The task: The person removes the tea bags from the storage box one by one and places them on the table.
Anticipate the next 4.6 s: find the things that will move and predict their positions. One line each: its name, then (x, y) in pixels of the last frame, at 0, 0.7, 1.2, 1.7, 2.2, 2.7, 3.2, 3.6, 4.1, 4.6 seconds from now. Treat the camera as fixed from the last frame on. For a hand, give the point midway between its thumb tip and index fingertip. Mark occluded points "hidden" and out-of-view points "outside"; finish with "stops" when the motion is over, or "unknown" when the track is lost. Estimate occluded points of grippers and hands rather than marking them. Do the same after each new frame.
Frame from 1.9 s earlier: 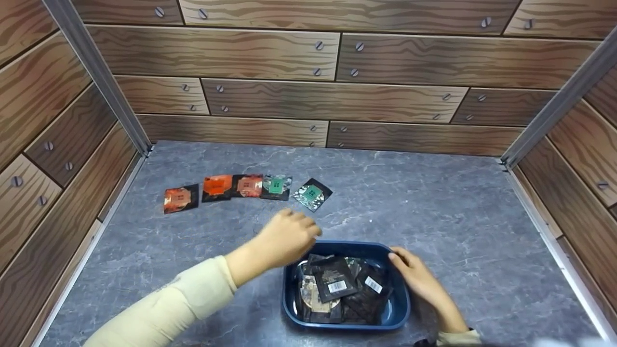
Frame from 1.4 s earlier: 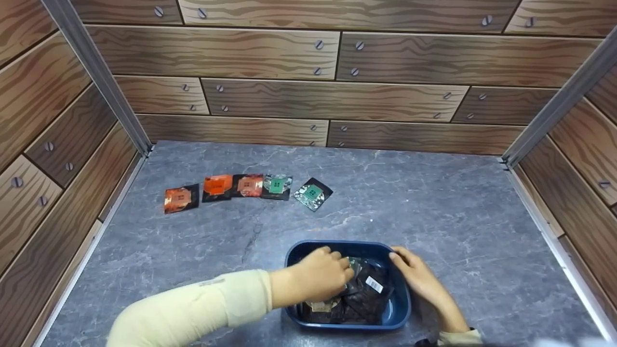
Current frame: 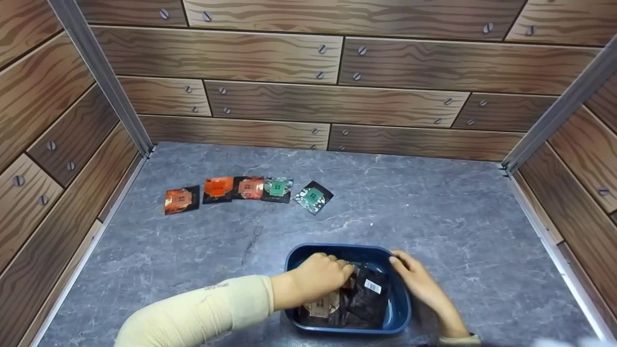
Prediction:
black tea bag with barcode: hidden hidden (317, 215) (300, 212) (299, 215) (297, 217) stops
left hand: (349, 273) (349, 244) (322, 217) (309, 216) (311, 224) (311, 227) (326, 221) (359, 240) (382, 298) (373, 305)

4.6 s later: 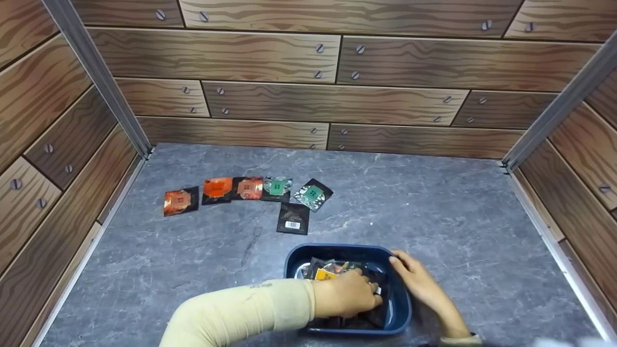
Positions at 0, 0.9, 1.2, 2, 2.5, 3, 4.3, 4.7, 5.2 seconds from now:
red and black tea bag: (378, 290) (374, 270) (356, 239) (278, 194) (260, 207) (259, 212) stops
left hand: (374, 305) (381, 271) (358, 239) (285, 197) (264, 208) (268, 217) (336, 249) (350, 294) (345, 307)

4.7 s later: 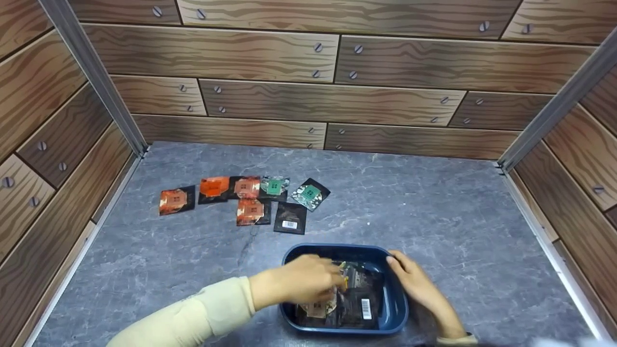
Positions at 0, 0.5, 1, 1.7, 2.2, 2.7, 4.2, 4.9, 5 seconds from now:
beige patterned tea bag: (317, 307) (317, 310) (320, 301) (318, 263) (266, 211) (221, 211) (212, 222) stops
left hand: (347, 294) (342, 307) (330, 301) (337, 261) (267, 205) (223, 203) (273, 209) (371, 279) (377, 286)

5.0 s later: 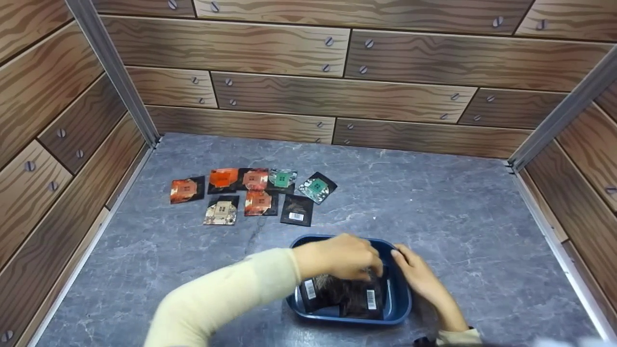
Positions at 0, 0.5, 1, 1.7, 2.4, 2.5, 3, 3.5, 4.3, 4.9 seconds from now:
orange and black tea bag: (362, 299) (363, 305) (362, 305) (365, 304) (359, 269) (354, 262) (286, 221) (222, 193) (184, 210) (184, 213)
left hand: (381, 278) (385, 301) (382, 299) (383, 295) (366, 269) (359, 265) (290, 226) (231, 203) (196, 222) (203, 226)

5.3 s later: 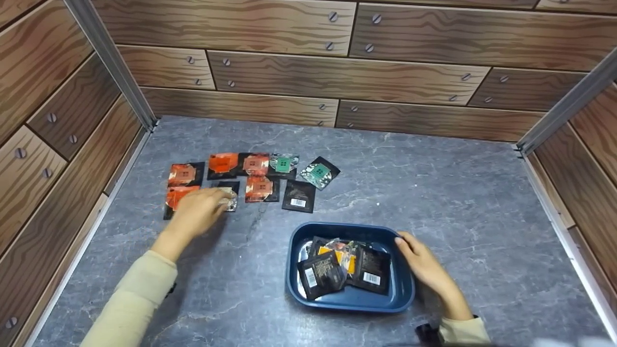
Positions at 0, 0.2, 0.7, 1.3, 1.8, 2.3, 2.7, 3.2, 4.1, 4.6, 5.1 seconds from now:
black tea bag with barcode: (371, 270) (371, 270) (371, 270) (371, 270) (371, 270) (379, 285) (383, 280) (378, 270) (310, 239) (239, 225) (196, 221)
left hand: (241, 205) (265, 206) (306, 221) (353, 252) (381, 274) (379, 284) (383, 281) (385, 267) (316, 234) (245, 226) (202, 222)

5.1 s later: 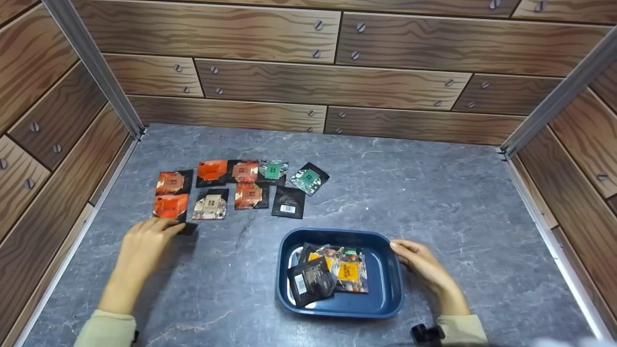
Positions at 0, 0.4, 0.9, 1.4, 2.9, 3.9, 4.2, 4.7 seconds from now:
black tea bag with barcode: (183, 229) (172, 241) (172, 242) hidden (166, 242) stops
left hand: (190, 231) (180, 249) (181, 248) (211, 236) (339, 253) (337, 274) (335, 273) (332, 280)

